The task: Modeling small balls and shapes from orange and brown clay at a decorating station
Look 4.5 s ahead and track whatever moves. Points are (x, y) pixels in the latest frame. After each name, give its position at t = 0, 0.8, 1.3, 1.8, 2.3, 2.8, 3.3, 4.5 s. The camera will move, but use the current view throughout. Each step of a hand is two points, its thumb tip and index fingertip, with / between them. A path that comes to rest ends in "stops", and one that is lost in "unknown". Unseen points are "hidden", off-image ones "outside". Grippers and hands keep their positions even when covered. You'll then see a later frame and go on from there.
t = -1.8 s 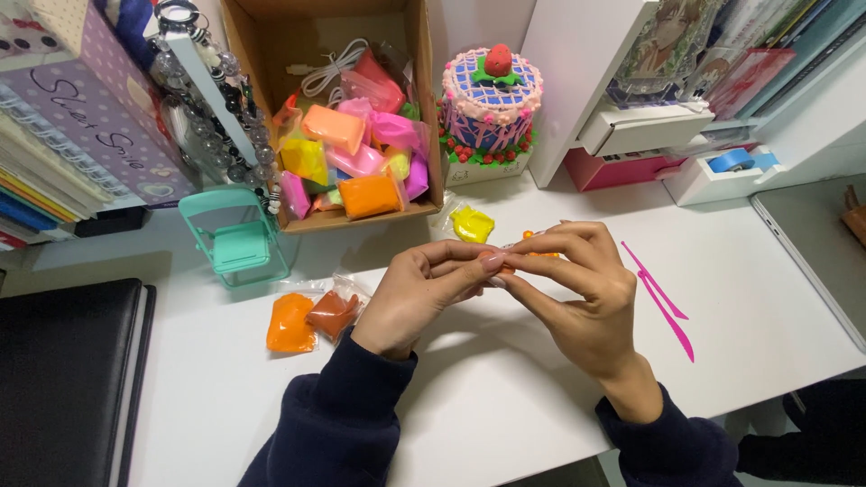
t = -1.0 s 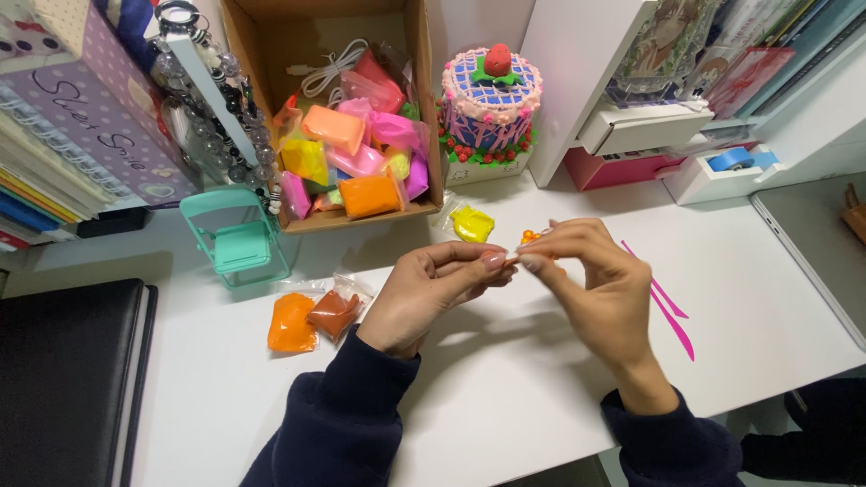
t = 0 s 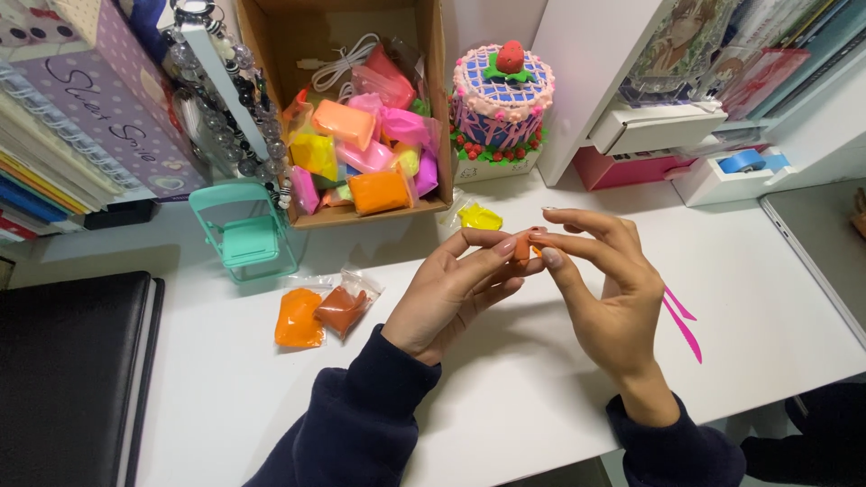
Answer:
brown clay lump: (521, 252) (482, 263) (464, 269) (468, 254) (477, 255) (477, 256) (471, 244) (472, 246)
small brown clay ball: hidden hidden (463, 306) (463, 297) (464, 311) (451, 325) hidden (453, 329)
left hand: (516, 242)/(515, 237) (510, 242)/(505, 235) (458, 226)/(487, 221) (464, 239)/(458, 222) (400, 222)/(489, 220) (399, 224)/(490, 224) (389, 219)/(480, 212) (383, 220)/(485, 205)
right hand: (546, 247)/(536, 235) (625, 244)/(553, 246) (515, 308)/(459, 298) (482, 336)/(458, 286) (471, 374)/(460, 299) (455, 407)/(451, 311) (439, 452)/(432, 334) (460, 374)/(459, 332)

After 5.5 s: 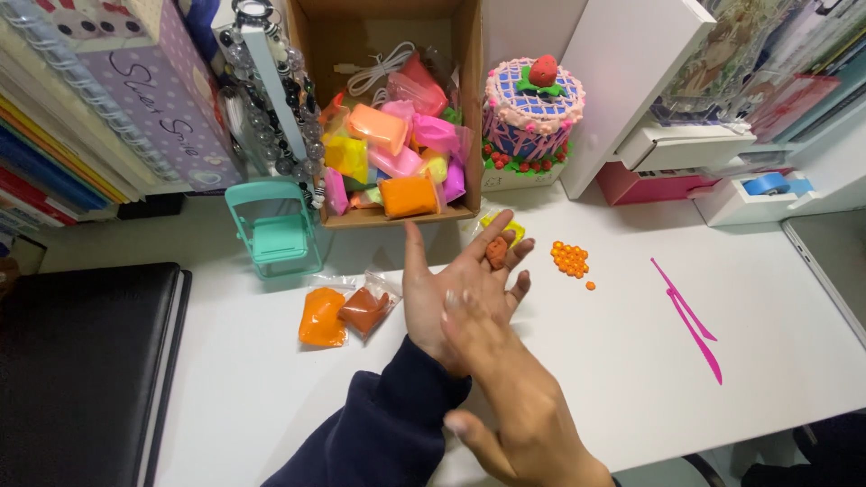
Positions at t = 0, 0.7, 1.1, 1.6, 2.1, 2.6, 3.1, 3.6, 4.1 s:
brown clay lump: (497, 252) (514, 256) (507, 252) (497, 249) (498, 254) (503, 253) (502, 255) (454, 222) (459, 226)
small brown clay ball: hidden hidden hidden hidden hidden (485, 304) (493, 307) (529, 306) (508, 308)
left hand: (409, 223)/(515, 212) (422, 221)/(528, 219) (410, 219)/(521, 213) (400, 221)/(512, 209) (403, 226)/(512, 214) (409, 221)/(518, 216) (413, 221)/(519, 216) (359, 197)/(474, 165) (367, 197)/(478, 172)
right hand: (459, 414)/(461, 323) (492, 395)/(497, 299) (494, 397)/(502, 295) (492, 420)/(499, 320) (499, 419)/(509, 330) (517, 342)/(550, 279) (489, 322)/(542, 254) (523, 314)/(560, 251) (505, 306)/(523, 261)

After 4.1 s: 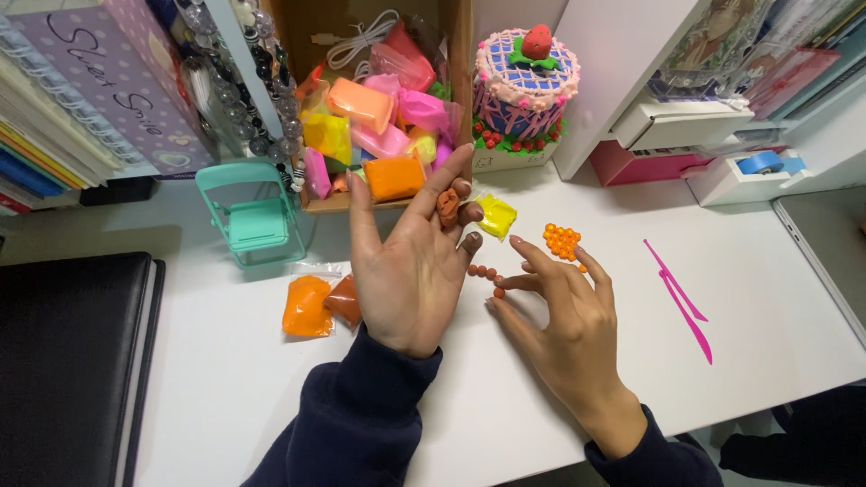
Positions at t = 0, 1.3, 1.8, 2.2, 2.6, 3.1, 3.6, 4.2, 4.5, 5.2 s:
brown clay lump: (448, 207) (483, 238) (540, 263) (545, 266) (552, 269) (542, 277) (531, 264) (497, 234) (514, 241) (563, 266)
small brown clay ball: hidden hidden hidden hidden hidden hidden hidden (528, 282) (561, 252) hidden
left hand: (348, 177)/(468, 149) (481, 216)/(504, 198) (534, 249)/(531, 247) (544, 261)/(533, 251) (552, 262)/(540, 254) (549, 277)/(537, 266) (542, 256)/(525, 246) (510, 233)/(510, 220) (530, 242)/(530, 236) (550, 256)/(550, 254)
right hand: (497, 290)/(516, 243) (515, 289)/(547, 239) (536, 273)/(544, 238) (537, 276)/(546, 251) (546, 275)/(554, 261) (541, 283)/(546, 277) (598, 255)/(596, 252) (551, 299)/(528, 275) (539, 268)/(560, 240) (555, 271)/(560, 257)

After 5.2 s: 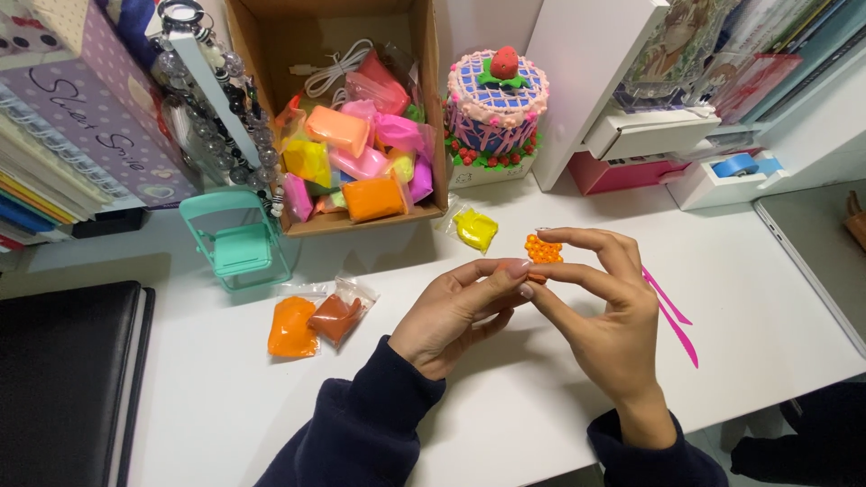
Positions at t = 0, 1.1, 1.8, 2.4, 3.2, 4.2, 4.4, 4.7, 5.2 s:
brown clay lump: (533, 277) (481, 256) (485, 241) (487, 244) (491, 242) (485, 242) stops
small brown clay ball: hidden (470, 321) hidden hidden hidden (452, 313) (454, 315) (459, 317) (466, 321)
left hand: (520, 267)/(523, 266) (479, 245)/(486, 240) (396, 224)/(487, 222) (400, 228)/(496, 226) (384, 227)/(486, 233) stops
right hand: (524, 283)/(527, 269) (483, 327)/(475, 317) (434, 420)/(445, 317) (441, 451)/(456, 318) (439, 449)/(458, 311) (455, 438)/(473, 312) (435, 467)/(439, 336) (444, 444)/(454, 328) (478, 420)/(495, 324)

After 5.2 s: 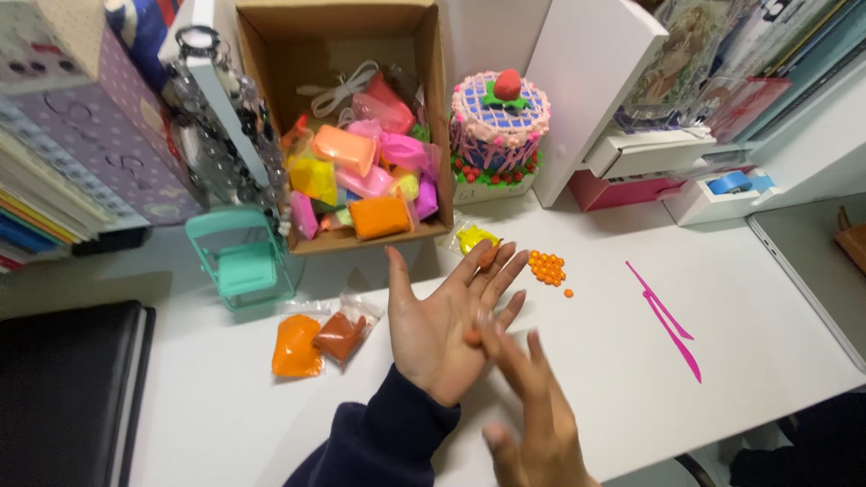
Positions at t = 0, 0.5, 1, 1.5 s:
right hand: (488, 439)/(502, 341) (461, 418)/(480, 332) (478, 431)/(484, 356) (485, 380)/(507, 338)

